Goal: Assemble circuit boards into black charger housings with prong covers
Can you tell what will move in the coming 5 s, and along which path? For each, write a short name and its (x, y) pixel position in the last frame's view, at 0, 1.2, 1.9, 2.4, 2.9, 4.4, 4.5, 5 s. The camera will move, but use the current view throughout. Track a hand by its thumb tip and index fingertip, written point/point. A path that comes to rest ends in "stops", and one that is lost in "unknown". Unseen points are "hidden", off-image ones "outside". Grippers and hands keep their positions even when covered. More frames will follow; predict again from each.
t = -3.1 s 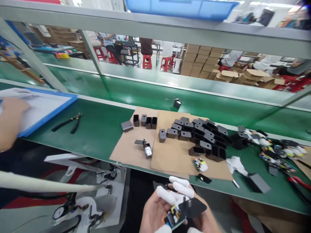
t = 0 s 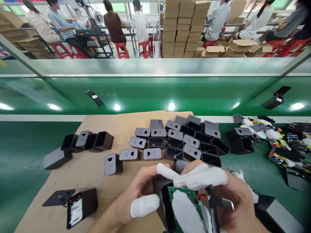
black charger housing: hidden (164, 197) (170, 193) (169, 192) (169, 190) stops
green circuit board with black prong cover: (186, 211) (176, 203) (190, 204) (183, 197) (181, 194) stops
right hand: outside/(188, 190) (175, 229)/(174, 188) outside/(191, 177) (178, 228)/(178, 176) (179, 222)/(180, 174) (177, 222)/(178, 174) (176, 222)/(176, 173) (178, 218)/(178, 174)

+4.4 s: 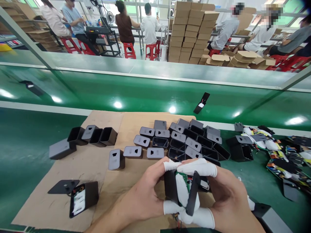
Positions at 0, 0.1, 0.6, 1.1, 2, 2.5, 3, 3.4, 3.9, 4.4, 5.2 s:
black charger housing: (172, 187) (172, 187) (171, 187) (171, 186) outside hidden hidden outside outside (118, 232) outside
green circuit board with black prong cover: (184, 190) (184, 190) (183, 189) (181, 188) (158, 203) hidden hidden outside outside outside outside
left hand: (186, 211)/(186, 172) (185, 210)/(186, 173) (185, 210)/(187, 171) (184, 209)/(185, 175) (125, 224)/(164, 191) unknown
right hand: (179, 217)/(184, 171) (179, 217)/(182, 171) (180, 213)/(183, 171) (178, 213)/(181, 173) outside unknown

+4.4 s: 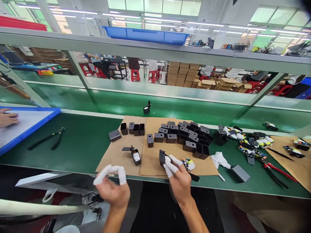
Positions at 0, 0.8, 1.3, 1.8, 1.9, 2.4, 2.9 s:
black charger housing: (163, 159) (163, 166) (178, 167) (178, 167) (175, 166) (165, 189) (173, 187)
green circuit board with black prong cover: (167, 160) (165, 164) (181, 156) (181, 157) (182, 158) (170, 187) (180, 184)
left hand: (124, 168)/(111, 170) (124, 158)/(117, 157) (124, 158)/(117, 156) (124, 158)/(118, 156) (124, 162)/(118, 160) (162, 193)/(169, 174) (167, 188)/(177, 177)
right hand: (168, 168)/(164, 161) (169, 173)/(165, 168) (185, 166)/(183, 161) (186, 169)/(180, 163) (185, 170)/(183, 163) (168, 192)/(179, 174) (178, 177)/(176, 170)

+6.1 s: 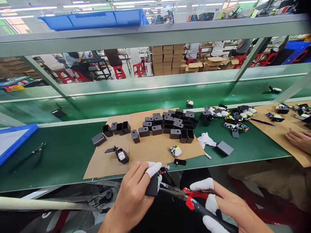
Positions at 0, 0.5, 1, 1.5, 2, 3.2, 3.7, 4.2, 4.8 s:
black charger housing: (152, 184) (155, 185) (158, 185) (159, 183) (149, 167) (144, 158) (138, 156) (139, 157) (144, 160)
green circuit board with black prong cover: (160, 182) (162, 182) (162, 183) (162, 183) (152, 166) (152, 156) (148, 153) stops
red-handled pliers: hidden (197, 200) (200, 200) (193, 193) (172, 170) (169, 154) (238, 143) (236, 146) (236, 146)
green circuit board with black prong cover: (190, 104) (190, 104) (190, 104) (190, 104) (190, 104) (190, 104) (190, 104) (190, 104) (115, 114)
left hand: (145, 179)/(160, 167) (149, 179)/(163, 170) (149, 180)/(166, 168) (153, 178)/(167, 171) (141, 168)/(152, 161) (149, 158)/(148, 155) (147, 153)/(140, 148) (144, 153)/(139, 149) (148, 160)/(140, 151)

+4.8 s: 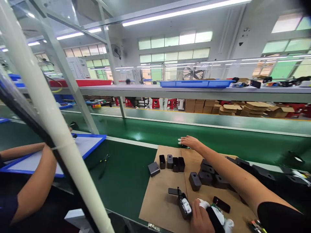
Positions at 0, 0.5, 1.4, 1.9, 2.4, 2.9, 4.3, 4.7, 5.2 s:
black charger housing: (215, 220) (224, 232) outside outside outside outside outside outside outside
green circuit board with black prong cover: (183, 145) (185, 142) outside outside hidden hidden hidden outside outside
right hand: (180, 147)/(179, 143) (182, 145)/(182, 141) outside outside unknown

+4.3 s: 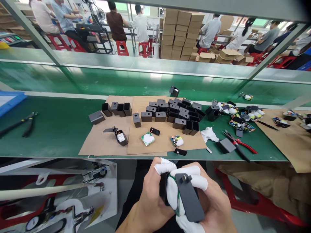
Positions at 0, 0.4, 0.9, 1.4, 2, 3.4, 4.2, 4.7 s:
green circuit board with black prong cover: (173, 194) (171, 193) (168, 192) (169, 191) (169, 191) (168, 190) (167, 187) (172, 194)
left hand: (187, 196)/(176, 175) (180, 190)/(173, 176) (177, 190)/(172, 177) (179, 190)/(172, 179) (180, 192)/(173, 179) (180, 190)/(171, 179) (185, 193)/(170, 180) (181, 194)/(176, 179)
right hand: (175, 216)/(179, 188) (174, 211)/(176, 186) (173, 208)/(173, 186) (176, 202)/(174, 184) (178, 203)/(175, 182) (174, 201)/(173, 178) (171, 199)/(170, 176) (171, 209)/(179, 184)

